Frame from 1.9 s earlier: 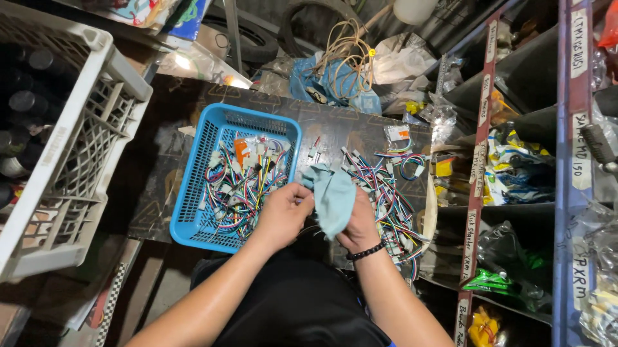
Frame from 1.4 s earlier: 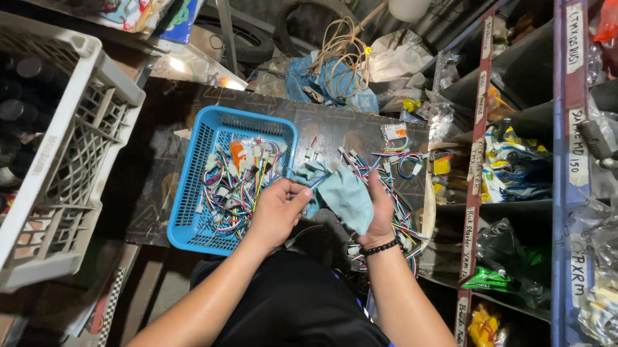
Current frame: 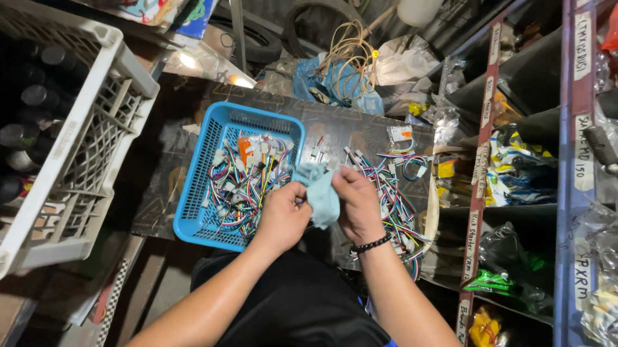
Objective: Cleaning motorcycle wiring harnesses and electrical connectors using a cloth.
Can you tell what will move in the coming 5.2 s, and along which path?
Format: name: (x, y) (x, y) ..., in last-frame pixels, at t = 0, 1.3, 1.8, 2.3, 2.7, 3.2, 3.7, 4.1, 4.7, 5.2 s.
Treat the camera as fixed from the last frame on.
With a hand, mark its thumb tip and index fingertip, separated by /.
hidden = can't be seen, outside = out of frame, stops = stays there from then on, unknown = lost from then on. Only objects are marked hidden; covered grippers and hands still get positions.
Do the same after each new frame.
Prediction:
light blue cloth: (321, 194) (311, 201) (297, 210) (301, 213) (342, 221) (361, 214) (358, 200) (357, 203) (346, 215) (340, 213)
multicolored wire harness with white connectors: (305, 200) (297, 204) (281, 204) (284, 200) (330, 201) (356, 191) (362, 179) hidden hidden hidden
multicolored wire harness with white connectors: hidden hidden hidden hidden hidden hidden hidden (354, 183) (332, 193) (319, 204)
left hand: (309, 203)/(313, 203) (301, 209)/(301, 210) (280, 209)/(277, 208) (285, 210)/(280, 194) (328, 210)/(327, 198) (350, 202)/(344, 190) (349, 188)/(346, 177) (355, 184)/(355, 175) (329, 196)/(336, 183) (316, 198)/(318, 190)
right hand: (336, 176)/(332, 170) (317, 178)/(313, 190) (294, 188)/(292, 189) (303, 191)/(300, 190) (349, 200)/(345, 200) (367, 196)/(365, 193) (363, 183)/(369, 175) (361, 187)/(361, 182) (350, 197)/(347, 196) (350, 194)/(347, 197)

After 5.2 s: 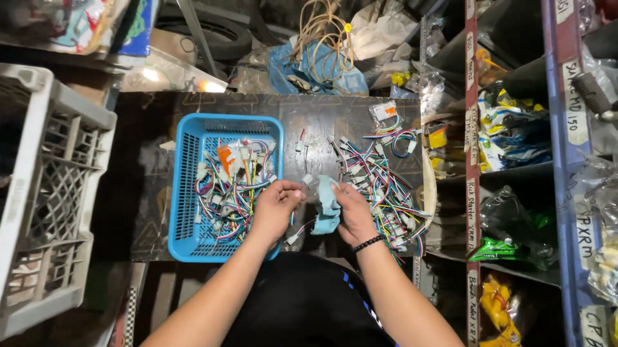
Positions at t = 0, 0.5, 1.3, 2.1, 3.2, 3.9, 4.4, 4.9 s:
light blue cloth: (326, 205) (312, 207) (314, 209) (319, 211) (325, 203) (315, 211) (318, 203) (328, 196)
left hand: (299, 195)/(300, 186) (302, 204)/(303, 189) (300, 207)/(301, 197) (300, 208)/(301, 209) (301, 198)/(302, 199) (299, 193)/(304, 205) (287, 189)/(300, 201) (287, 191)/(306, 208)
right hand: (333, 184)/(332, 188) (312, 188)/(318, 184) (317, 180)/(314, 186) (314, 205)/(311, 199) (328, 188)/(316, 178) (310, 180)/(304, 181) (334, 165)/(313, 180) (338, 162)/(325, 175)

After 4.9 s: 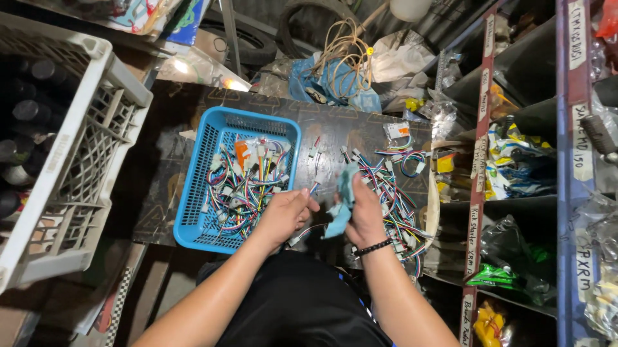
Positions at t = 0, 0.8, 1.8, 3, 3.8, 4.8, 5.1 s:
light blue cloth: (343, 200) (317, 206) (319, 206) (326, 197) (325, 199) (324, 208) (312, 205)
multicolored wire harness with white connectors: (310, 203) (310, 207) (310, 204) (312, 190) (321, 190) (320, 193) (304, 188)
left hand: (304, 191)/(319, 209) (310, 191)/(317, 208) (310, 196)/(316, 211) (310, 188)/(315, 196) (318, 194)/(321, 198) (317, 200)/(318, 207) (299, 199)/(294, 190)
right hand: (357, 169)/(343, 180) (321, 182)/(316, 186) (315, 189)/(310, 186) (329, 182)/(320, 177) (325, 187)/(324, 184) (333, 182)/(326, 187) (317, 186)/(311, 186)

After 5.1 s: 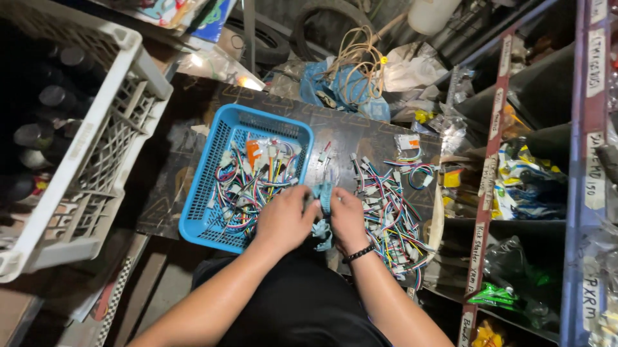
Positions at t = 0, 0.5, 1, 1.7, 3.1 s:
light blue cloth: (323, 212) (307, 234) (353, 246) (368, 212) (336, 239)
multicolored wire harness with white connectors: (318, 195) (302, 203) (354, 215) (370, 183) hidden
left hand: (314, 205)/(308, 196) (301, 208)/(296, 201) (355, 221)/(350, 214) (369, 198)/(359, 188) (329, 216)/(322, 215)
right hand: (330, 193)/(324, 193) (300, 205)/(296, 200) (363, 216)/(357, 210) (375, 195)/(376, 186) (340, 225)/(335, 219)

